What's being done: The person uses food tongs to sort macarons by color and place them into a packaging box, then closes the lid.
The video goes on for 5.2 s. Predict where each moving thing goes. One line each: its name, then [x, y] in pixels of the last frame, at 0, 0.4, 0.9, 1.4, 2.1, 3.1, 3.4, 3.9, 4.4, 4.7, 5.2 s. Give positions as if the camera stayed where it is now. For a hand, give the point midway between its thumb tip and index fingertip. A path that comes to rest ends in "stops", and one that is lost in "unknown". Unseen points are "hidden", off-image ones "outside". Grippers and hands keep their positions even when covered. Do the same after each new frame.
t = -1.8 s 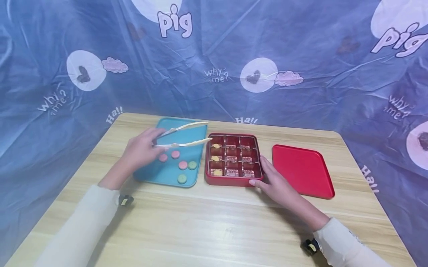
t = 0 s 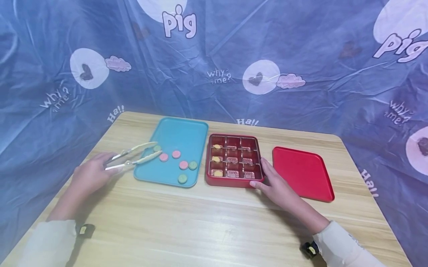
metal tongs with cream tips: [130, 157] [130, 159] [131, 159] [131, 159] [139, 154] [184, 158] [193, 161] [202, 165] [204, 165] [202, 163] [188, 162]
green macaron: [157, 148] [157, 148] [158, 149] [158, 149] [167, 144] [215, 153] [225, 159] [235, 166] [232, 174] stops
left hand: [121, 160] [121, 161] [123, 162] [123, 163] [128, 158] [176, 160] [186, 163] [196, 167] [199, 166] [197, 166] [180, 163]

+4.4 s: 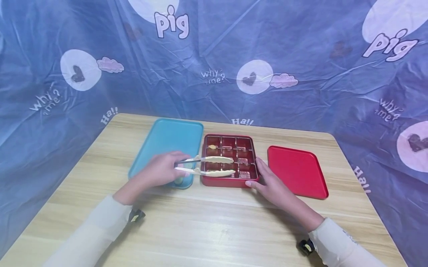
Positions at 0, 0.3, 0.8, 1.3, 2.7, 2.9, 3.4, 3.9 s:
metal tongs with cream tips: [199, 165] [197, 164] [183, 163] [164, 166] [132, 174] [132, 179] [140, 186] [145, 183]
left hand: [194, 166] [192, 166] [175, 164] [156, 167] [123, 177] [123, 183] [131, 190] [135, 186]

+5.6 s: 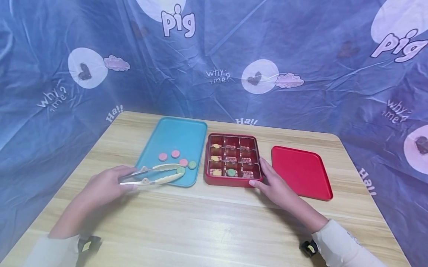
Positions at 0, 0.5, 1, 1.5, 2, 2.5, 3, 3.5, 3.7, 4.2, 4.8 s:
metal tongs with cream tips: [148, 175] [150, 170] [165, 159] [185, 152] [201, 149] [204, 149] [204, 148] [192, 149] [183, 151] [167, 161] [165, 164]
green macaron: [181, 171] [184, 164] [199, 155] [218, 150] [232, 152] [234, 152] [233, 160] stops
left hand: [140, 176] [141, 172] [156, 161] [177, 154] [195, 151] [199, 149] [198, 149] [185, 150] [175, 153] [158, 163] [155, 165]

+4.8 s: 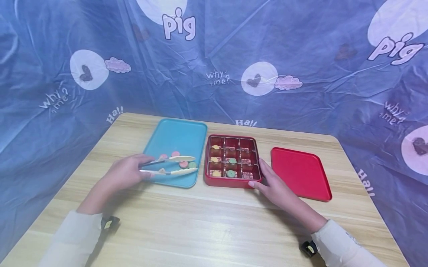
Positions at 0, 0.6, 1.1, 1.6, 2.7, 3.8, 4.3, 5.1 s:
metal tongs with cream tips: [165, 165] [165, 163] [165, 163] [164, 163] [162, 158] [194, 140] [202, 138] [204, 137]
green macaron: [192, 165] [192, 165] [192, 165] [190, 166] [192, 158] [224, 141] [230, 140] [231, 139]
left hand: [156, 166] [156, 163] [157, 162] [155, 162] [152, 158] [187, 141] [197, 139] [198, 137]

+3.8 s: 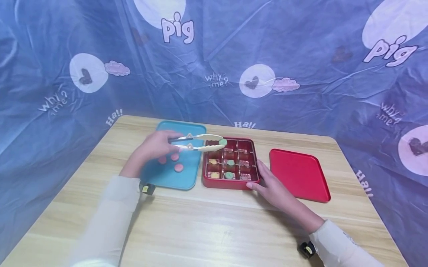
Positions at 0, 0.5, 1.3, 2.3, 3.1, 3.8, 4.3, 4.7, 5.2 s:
metal tongs with cream tips: [193, 142] [201, 140] [203, 139] [186, 140] [158, 160] [146, 171] [146, 172] [147, 172] [152, 165]
green macaron: [223, 142] [229, 142] [230, 141] [228, 150] stops
pink macaron: [179, 168] [179, 168] [179, 168] [179, 168] [179, 168] [179, 168] [179, 168] [178, 168] [185, 160]
left hand: [186, 143] [195, 141] [197, 138] [178, 142] [149, 162] [137, 174] [138, 175] [139, 175] [143, 168]

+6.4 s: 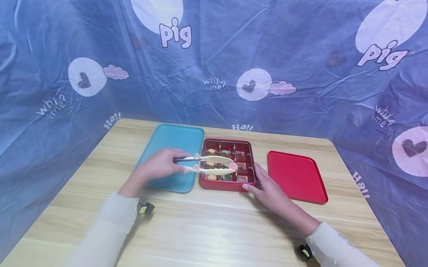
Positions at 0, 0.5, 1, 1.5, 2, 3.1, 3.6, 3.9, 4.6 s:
metal tongs with cream tips: [200, 162] [212, 165] [211, 165] [193, 158] [161, 158] [146, 163] [146, 163] [146, 162] [161, 155]
pink macaron: [233, 167] [243, 172] [242, 179] stops
pink macaron: [172, 159] [172, 159] [172, 159] [172, 159] [172, 159] [172, 159] [172, 160] [174, 158] [191, 154]
left hand: [194, 165] [207, 167] [206, 167] [186, 160] [153, 161] [138, 164] [136, 165] [137, 164] [154, 157]

